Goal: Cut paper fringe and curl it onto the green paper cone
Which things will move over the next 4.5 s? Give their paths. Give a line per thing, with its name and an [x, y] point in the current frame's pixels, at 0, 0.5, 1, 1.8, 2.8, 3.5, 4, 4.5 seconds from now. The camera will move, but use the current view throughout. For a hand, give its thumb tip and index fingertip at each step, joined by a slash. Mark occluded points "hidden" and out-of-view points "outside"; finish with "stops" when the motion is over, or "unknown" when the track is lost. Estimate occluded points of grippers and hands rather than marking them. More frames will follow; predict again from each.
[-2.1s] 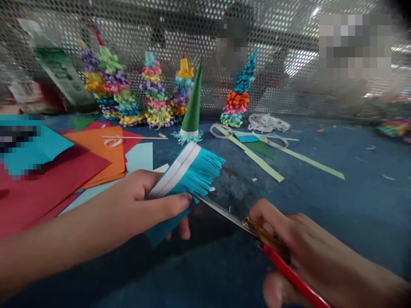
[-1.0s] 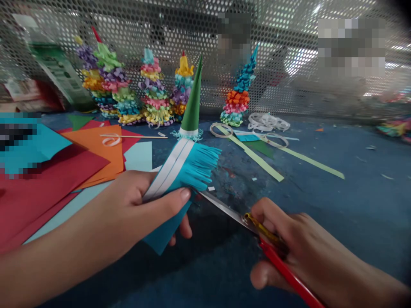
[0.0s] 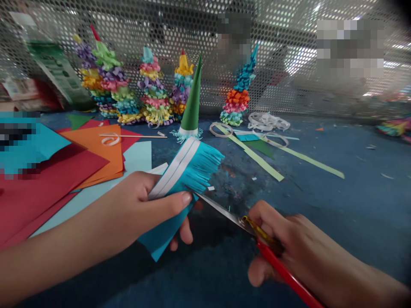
turquoise fringed paper strip with white tape: [182, 187] [183, 196] [178, 184] [180, 188] [180, 190] [180, 185] [183, 195] hidden
left hand: [196, 202]/[188, 215] [205, 211]/[198, 236] [197, 199]/[190, 213] [198, 202]/[183, 232] [199, 201]/[192, 223] [198, 198]/[185, 228] [206, 202]/[203, 224] unknown
right hand: [250, 261]/[257, 242] [253, 270]/[258, 246] [243, 270]/[264, 247] [239, 262]/[268, 242] [248, 275]/[263, 249] [247, 262]/[263, 243] [253, 259]/[255, 245] [253, 259]/[265, 253]

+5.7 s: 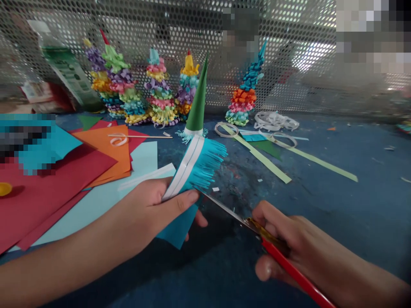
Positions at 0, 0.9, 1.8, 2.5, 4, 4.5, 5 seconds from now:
turquoise fringed paper strip with white tape: [189, 184] [188, 198] [190, 193] [189, 184] [199, 201] [196, 188] [176, 163]
scissors with red and yellow handles: [260, 234] [262, 243] [258, 238] [254, 215] [236, 202] [261, 186] [264, 211]
left hand: [203, 195]/[201, 217] [208, 213]/[202, 227] [207, 209]/[202, 220] [201, 193]/[200, 204] [207, 211]/[199, 232] [203, 216]/[210, 223] [178, 170]/[183, 184]
right hand: [245, 262]/[264, 244] [255, 271]/[273, 257] [238, 265]/[266, 245] [242, 235]/[260, 214] [200, 238]/[209, 223] [203, 200]/[220, 218] [245, 230]/[260, 222]

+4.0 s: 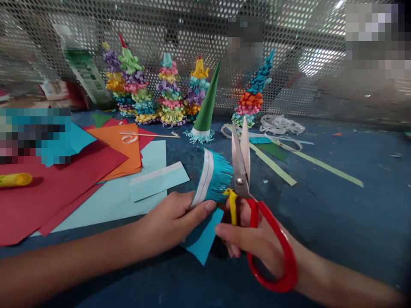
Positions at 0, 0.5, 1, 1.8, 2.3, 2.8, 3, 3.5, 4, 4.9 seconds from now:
turquoise fringed paper strip with white tape: [209, 197] [209, 183] [188, 160] [195, 176] [195, 176] [196, 179] [196, 180] [196, 181] [195, 180] [192, 178]
scissors with red and yellow handles: [245, 198] [271, 183] [271, 209] [259, 229] [261, 232] [262, 236] [262, 238] [261, 238] [264, 247] [258, 242]
left hand: [217, 206]/[208, 226] [216, 208]/[220, 217] [190, 166]/[194, 180] [201, 188]/[204, 235] [199, 187]/[203, 235] [202, 190]/[206, 241] [198, 191]/[208, 234] [199, 193]/[209, 243] [197, 190]/[203, 241] [194, 188]/[197, 234]
right hand: [211, 230]/[218, 217] [216, 193]/[231, 212] [253, 225]/[266, 220] [245, 249]/[264, 242] [239, 252]/[263, 242] [242, 254]/[266, 243] [237, 254]/[264, 245] [242, 248]/[261, 248] [241, 278]/[267, 255] [229, 260]/[264, 248]

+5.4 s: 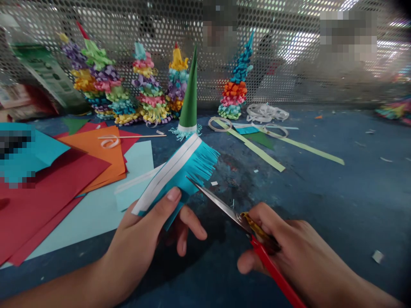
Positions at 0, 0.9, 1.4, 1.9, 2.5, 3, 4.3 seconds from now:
scissors with red and yellow handles: [250, 234] [255, 237] [251, 237] [251, 237] [255, 236] [249, 241] [251, 242]
left hand: [181, 192]/[191, 236] [184, 196]/[194, 247] [179, 188]/[194, 240] [179, 189]/[192, 237] [182, 192]/[195, 242] [182, 197]/[196, 250] [188, 185]/[193, 242]
right hand: [232, 245]/[256, 240] [254, 258]/[263, 245] [245, 262]/[263, 244] [244, 261]/[262, 242] [248, 260]/[262, 241] [240, 257]/[256, 248] [232, 260]/[258, 249]

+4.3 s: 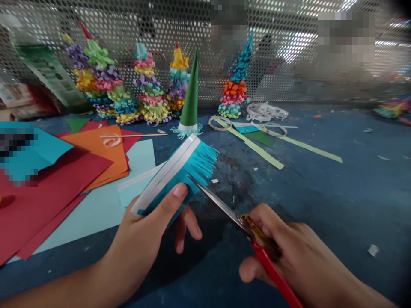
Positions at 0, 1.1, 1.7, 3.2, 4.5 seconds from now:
turquoise fringed paper strip with white tape: [179, 176] [185, 175] [185, 169] [189, 175] [186, 174]
scissors with red and yellow handles: [250, 236] [254, 229] [245, 194] [251, 201] [252, 205]
left hand: [190, 181]/[195, 234] [191, 186]/[196, 223] [194, 175]/[192, 187] [199, 180]/[199, 191] [196, 184]/[193, 192]
right hand: [233, 253]/[257, 242] [234, 243]/[263, 235] [232, 215]/[250, 197] [244, 230]/[257, 203] [236, 229]/[256, 210]

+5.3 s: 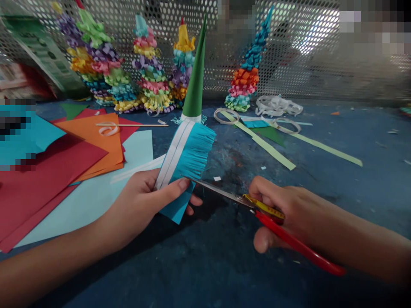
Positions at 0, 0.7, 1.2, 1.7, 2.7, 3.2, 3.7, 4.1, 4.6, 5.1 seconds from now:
scissors with red and yellow handles: [257, 209] [254, 207] [261, 208] [258, 210] [257, 210] [261, 212] [260, 210] [260, 212] [255, 210] [261, 216]
right hand: [245, 233]/[263, 215] [245, 222]/[255, 210] [242, 242]/[269, 215] [244, 236]/[263, 217] [247, 221]/[261, 215] [245, 244]/[269, 218] [254, 227]/[268, 218] [252, 234]/[269, 218] [243, 226]/[260, 217] [250, 246]/[272, 223]

